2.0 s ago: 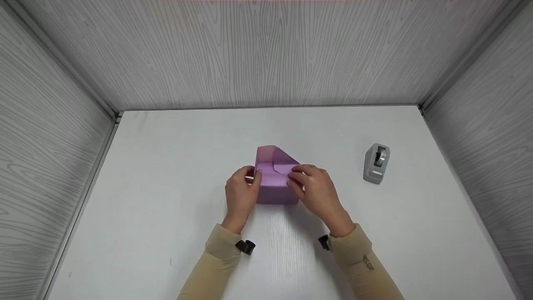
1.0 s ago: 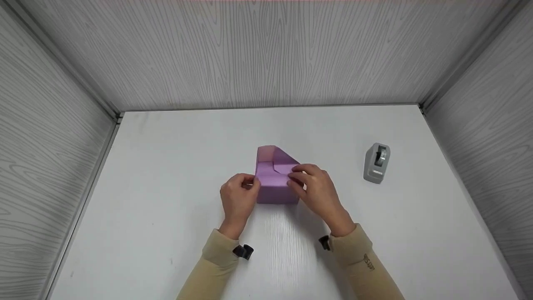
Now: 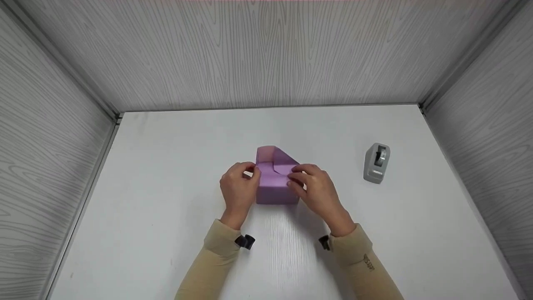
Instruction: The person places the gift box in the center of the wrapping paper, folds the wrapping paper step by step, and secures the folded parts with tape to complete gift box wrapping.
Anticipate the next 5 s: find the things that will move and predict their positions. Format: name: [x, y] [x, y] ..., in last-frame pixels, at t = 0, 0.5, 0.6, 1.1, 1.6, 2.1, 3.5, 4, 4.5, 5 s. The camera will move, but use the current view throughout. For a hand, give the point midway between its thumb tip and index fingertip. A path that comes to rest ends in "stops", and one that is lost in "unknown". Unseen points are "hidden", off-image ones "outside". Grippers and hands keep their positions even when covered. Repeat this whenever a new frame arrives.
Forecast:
left hand: [252, 163] [252, 156] [252, 155] [252, 150] [254, 159] [253, 170] [260, 173] [262, 173] [271, 174] [270, 176]

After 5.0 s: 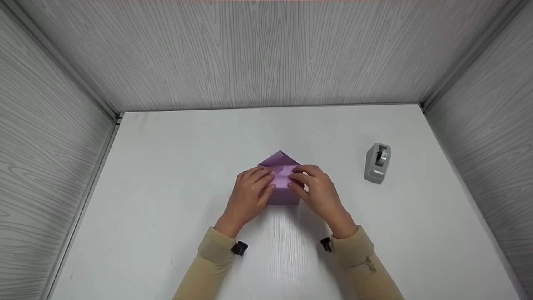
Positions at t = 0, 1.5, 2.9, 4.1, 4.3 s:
left hand: [271, 176] [275, 174] [271, 151] [262, 159] [261, 161]

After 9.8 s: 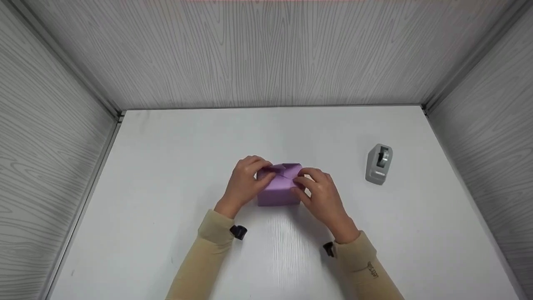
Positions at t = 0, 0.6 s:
left hand: [270, 166] [270, 179]

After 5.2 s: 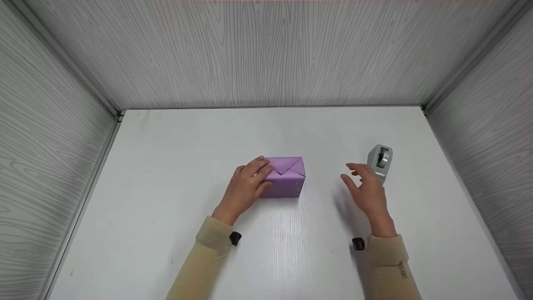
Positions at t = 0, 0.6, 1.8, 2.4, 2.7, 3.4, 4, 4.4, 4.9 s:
strip of clear tape: hidden hidden [379, 169] [379, 170] [378, 172] [378, 178] stops
right hand: [341, 166] [386, 165] [379, 165] [379, 167] [380, 172] [375, 180] [374, 181] [375, 181] [378, 183]

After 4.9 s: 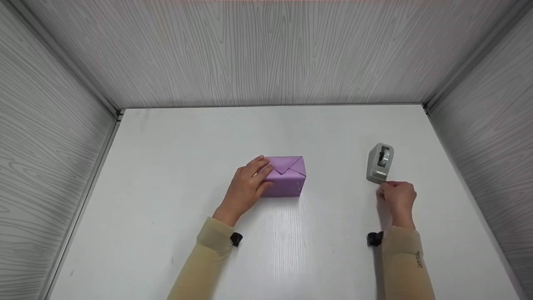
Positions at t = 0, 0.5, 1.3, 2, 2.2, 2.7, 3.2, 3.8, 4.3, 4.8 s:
strip of clear tape: [381, 179] [372, 180] [324, 175] [288, 172] [284, 172] [281, 172] [281, 173] stops
right hand: [379, 182] [367, 181] [320, 176] [284, 176] [280, 174] [277, 172] [277, 174] [276, 174] [277, 179] [277, 181]

